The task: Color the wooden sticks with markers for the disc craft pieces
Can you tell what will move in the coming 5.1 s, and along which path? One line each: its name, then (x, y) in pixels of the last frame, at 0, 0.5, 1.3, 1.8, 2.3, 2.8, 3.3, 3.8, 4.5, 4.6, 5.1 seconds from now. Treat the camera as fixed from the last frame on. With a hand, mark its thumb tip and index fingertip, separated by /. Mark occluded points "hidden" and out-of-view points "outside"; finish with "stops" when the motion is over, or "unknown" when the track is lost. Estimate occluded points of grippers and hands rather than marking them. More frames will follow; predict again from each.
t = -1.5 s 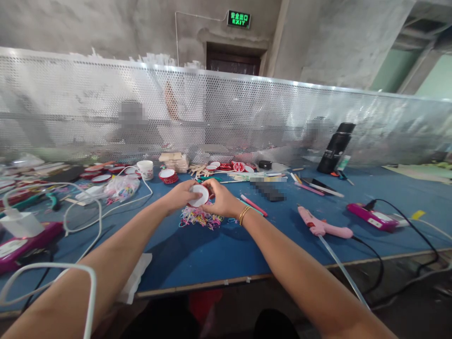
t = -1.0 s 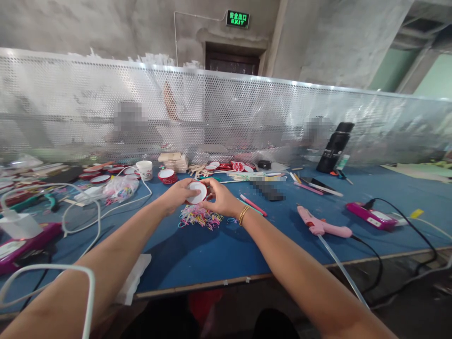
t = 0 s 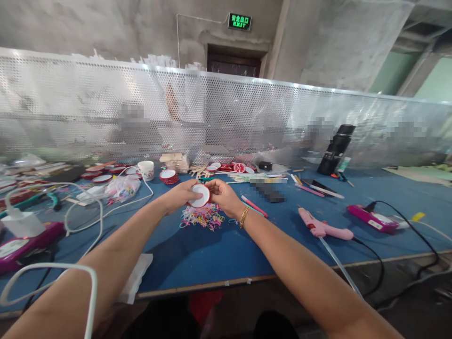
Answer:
white craft disc with red rim: (199, 196) (198, 194) (199, 200) (198, 201) (204, 191) (205, 192) (204, 191) (195, 185) stops
left hand: (205, 197)/(204, 190) (202, 195)/(200, 188) (204, 187)/(202, 188) (204, 188)/(202, 189) (206, 202)/(211, 182) (207, 202)/(212, 185) (207, 194)/(206, 177) (196, 185)/(195, 177) (196, 188)/(201, 186) stops
right hand: (202, 195)/(206, 187) (206, 187)/(206, 187) (204, 195)/(207, 194) (203, 197)/(207, 195) (211, 190)/(211, 185) (209, 190)/(209, 185) (210, 189)/(208, 182) (219, 196)/(215, 196) (214, 197)/(213, 199) (213, 196)/(212, 196) (214, 197)/(212, 194)

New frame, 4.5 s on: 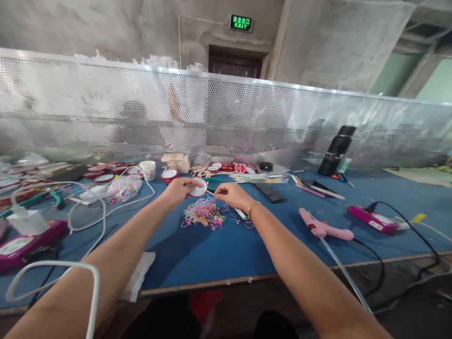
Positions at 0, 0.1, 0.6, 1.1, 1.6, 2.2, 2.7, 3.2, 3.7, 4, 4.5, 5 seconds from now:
left hand: (197, 188)/(202, 186) (197, 188)/(201, 188) (196, 188)/(201, 187) (199, 189)/(202, 188) (206, 197)/(206, 193) (202, 191)/(204, 191) (205, 192)/(203, 192) (195, 188)/(197, 185) (196, 189)/(197, 184) (194, 190)/(198, 188) (196, 191)/(202, 189) (209, 196)/(205, 198)
right hand: (215, 197)/(214, 198) (214, 195)/(213, 196) (215, 197)/(213, 193) (213, 193)/(212, 191) (207, 193)/(209, 190) (207, 193)/(208, 188) (207, 193)/(208, 188) (214, 202)/(212, 201) (227, 208)/(223, 207) (223, 202)/(221, 204) (214, 197)/(215, 198) (210, 193)/(212, 195)

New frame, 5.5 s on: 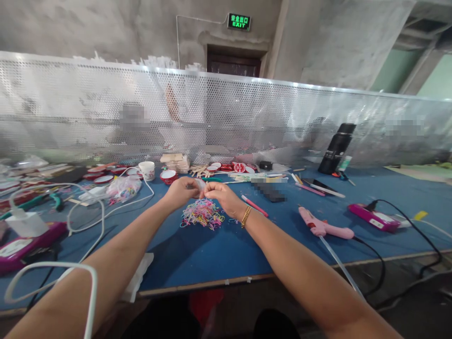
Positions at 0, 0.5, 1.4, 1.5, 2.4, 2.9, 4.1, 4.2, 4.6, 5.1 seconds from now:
left hand: (197, 191)/(198, 193) (201, 189)/(201, 184) (203, 190)/(203, 183) (203, 190)/(203, 182) (204, 187)/(202, 179) (207, 190)/(205, 182) (194, 183)/(191, 175) (194, 183)/(190, 175) (194, 186)/(192, 180) (196, 188)/(198, 186)
right hand: (205, 194)/(206, 196) (204, 193)/(203, 174) (200, 207)/(202, 180) (200, 207)/(202, 180) (201, 199)/(206, 187) (203, 196)/(206, 190) (215, 200)/(213, 200) (215, 199)/(211, 197) (212, 197)/(210, 198) (211, 193)/(210, 186)

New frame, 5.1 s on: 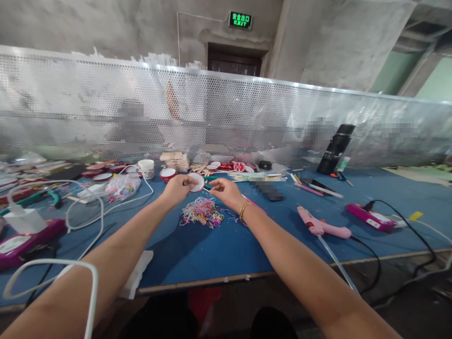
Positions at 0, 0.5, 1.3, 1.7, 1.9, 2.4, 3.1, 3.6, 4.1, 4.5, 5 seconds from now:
white craft disc with red rim: (195, 183) (203, 184) (197, 183) (201, 185) (202, 186) (203, 189) (203, 195) (204, 194) (204, 187) (204, 187) (206, 191)
left hand: (196, 187)/(198, 185) (209, 192)/(205, 193) (196, 186)/(195, 189) unknown
right hand: (210, 192)/(209, 185) (208, 188)/(208, 182) (208, 184)/(204, 188) (205, 184)/(196, 177) (210, 179)/(212, 161) (199, 207)/(204, 177) (198, 211)/(202, 184) (198, 211)/(202, 182) (197, 206)/(205, 177) (198, 199)/(205, 179) (199, 201)/(205, 183)

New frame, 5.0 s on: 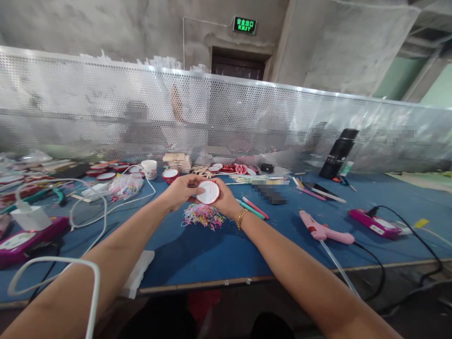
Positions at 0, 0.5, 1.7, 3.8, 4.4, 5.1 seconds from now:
white craft disc with red rim: (208, 192) (209, 190) (203, 190) (203, 184) stops
left hand: (208, 191)/(208, 181) (208, 189)/(208, 179) (201, 190)/(202, 181) (203, 191)/(204, 187) (209, 194)/(208, 198) (197, 190)/(197, 193)
right hand: (201, 202)/(207, 184) (212, 183)/(213, 184) (215, 198)/(212, 196) (211, 189)/(211, 188) (213, 189)/(213, 189) (205, 191)/(206, 195)

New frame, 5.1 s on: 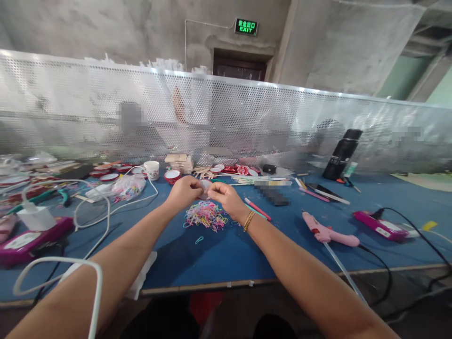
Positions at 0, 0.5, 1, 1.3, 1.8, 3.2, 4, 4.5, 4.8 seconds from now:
white craft disc with red rim: (206, 187) (206, 192) (208, 191) (207, 190) (205, 192) (209, 198) (211, 195) (207, 185) (206, 187)
left hand: (199, 191)/(199, 193) (204, 196)/(204, 197) (207, 195)/(207, 197) (204, 191)/(202, 189) (205, 187)/(203, 183) (210, 193)/(206, 189) (210, 191)/(209, 183) (206, 183)/(203, 175) (205, 183)/(202, 177)
right hand: (208, 192)/(208, 196) (207, 198)/(202, 197) (202, 199)/(200, 184) (207, 195)/(211, 170) (206, 207)/(211, 178) (201, 214)/(207, 187) (204, 211)/(210, 179) (204, 198)/(210, 177) (206, 193)/(211, 182)

